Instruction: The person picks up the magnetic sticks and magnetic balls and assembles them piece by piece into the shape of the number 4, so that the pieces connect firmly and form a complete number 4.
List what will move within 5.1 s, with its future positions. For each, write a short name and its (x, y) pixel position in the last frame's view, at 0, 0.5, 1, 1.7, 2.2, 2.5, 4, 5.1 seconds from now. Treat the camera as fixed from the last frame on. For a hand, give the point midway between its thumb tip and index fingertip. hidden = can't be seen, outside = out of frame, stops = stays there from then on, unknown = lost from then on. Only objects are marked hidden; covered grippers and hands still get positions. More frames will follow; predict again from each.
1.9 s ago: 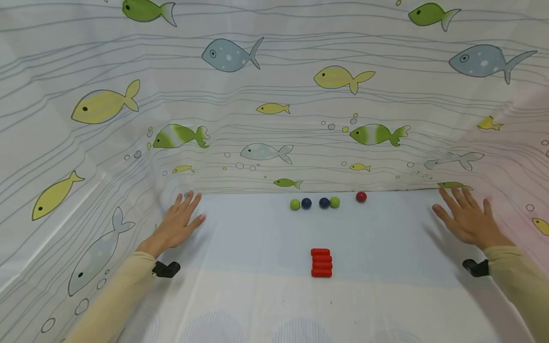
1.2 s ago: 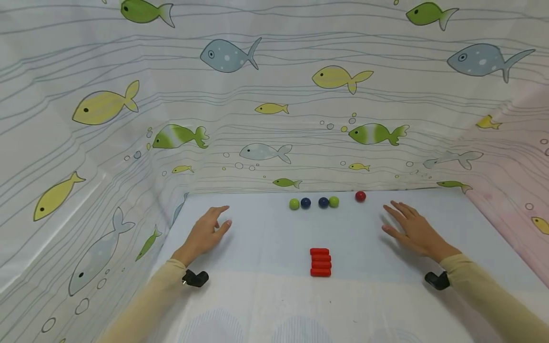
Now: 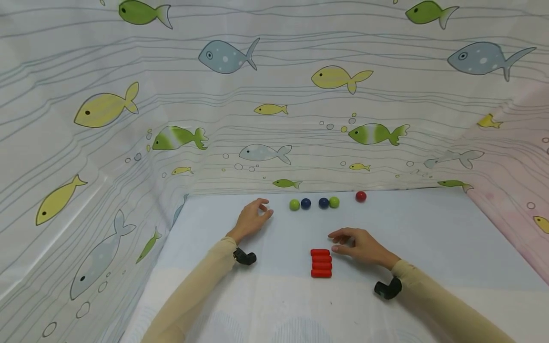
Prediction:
green magnetic ball: (294, 205) (294, 205) (294, 205) (295, 204) (294, 204) (293, 205) (295, 235) (295, 236)
red magnetic stick: (320, 252) (320, 252) (320, 252) (320, 252) (321, 252) (322, 248) (310, 236) (310, 236)
left hand: (265, 207) (272, 200) (280, 200) (289, 205) (289, 204) (287, 206) (290, 237) (290, 238)
right hand: (327, 245) (325, 249) (323, 252) (324, 253) (324, 252) (325, 250) (313, 237) (315, 231)

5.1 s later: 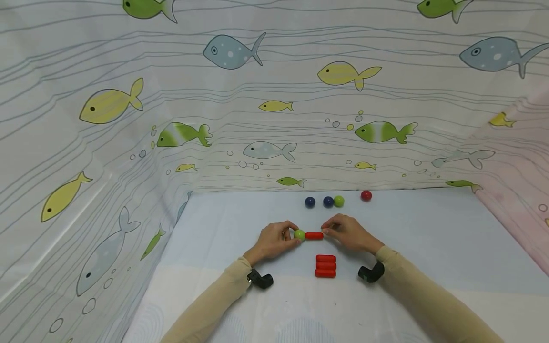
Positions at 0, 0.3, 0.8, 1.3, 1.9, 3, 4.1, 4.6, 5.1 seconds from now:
green magnetic ball: (339, 201) (339, 201) (339, 201) (340, 202) (348, 208) (344, 233) (327, 239) stops
right hand: (320, 231) (338, 208) (338, 199) (333, 204) (342, 209) (340, 234) (323, 239) stops

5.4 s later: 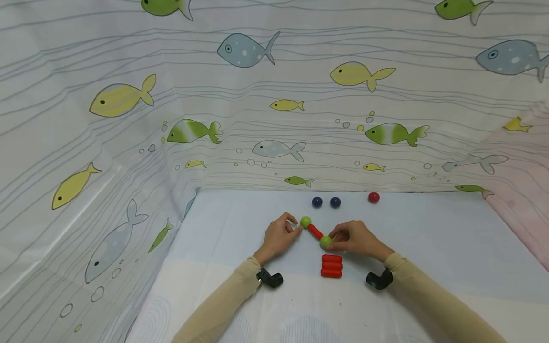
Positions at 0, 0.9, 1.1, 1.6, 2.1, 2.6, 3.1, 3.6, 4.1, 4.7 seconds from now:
green magnetic ball: (326, 243) (310, 239) stops
red magnetic stick: (315, 232) (308, 226) stops
red magnetic stick: (332, 258) (332, 258) (332, 258) (332, 258) (332, 258) (333, 252) (335, 238) (326, 235) stops
left hand: (294, 227) (302, 231) (305, 235) stops
right hand: (325, 245) (312, 243) (320, 243) (335, 259) (336, 262) (337, 254) (337, 241) (329, 237) stops

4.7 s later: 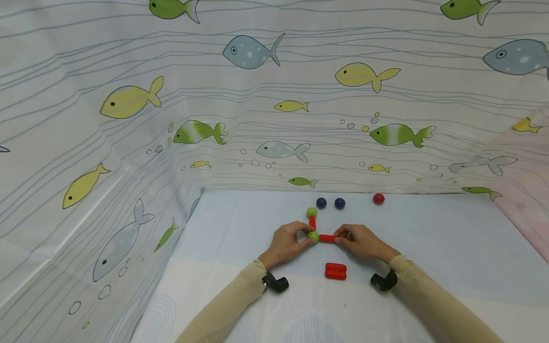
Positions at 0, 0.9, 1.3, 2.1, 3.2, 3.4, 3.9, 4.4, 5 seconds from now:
right hand: (331, 241) (331, 237) (330, 237) (330, 238) (336, 269) (336, 269) (339, 255) (340, 207) (336, 206)

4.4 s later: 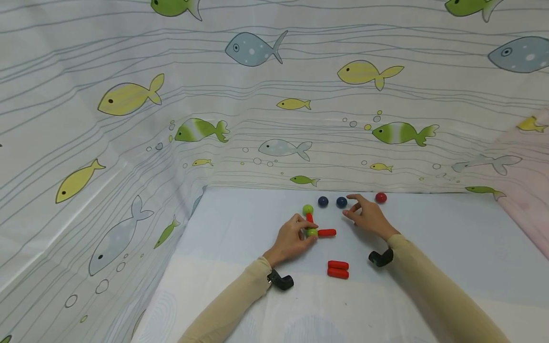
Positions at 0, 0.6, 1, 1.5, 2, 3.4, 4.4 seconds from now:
dark blue magnetic ball: (341, 202) (341, 204) (343, 208) (347, 222) (342, 231) stops
right hand: (342, 206) (338, 205) (341, 209) (344, 223) (340, 233) (337, 233) (344, 238)

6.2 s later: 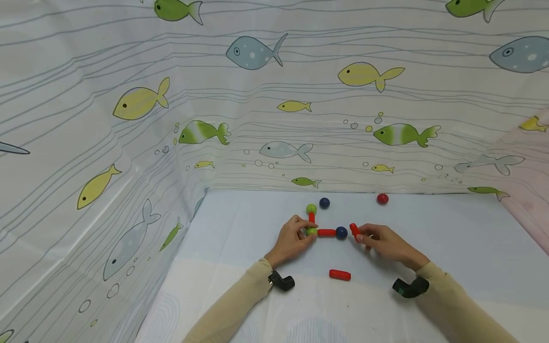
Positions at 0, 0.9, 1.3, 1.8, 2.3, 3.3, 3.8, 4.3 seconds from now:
red magnetic stick: (355, 232) (345, 215) (342, 217) stops
left hand: (311, 233) (312, 234) (311, 234) (312, 233) (312, 233) (321, 231) (343, 232) (341, 233)
right hand: (351, 238) (342, 218) stops

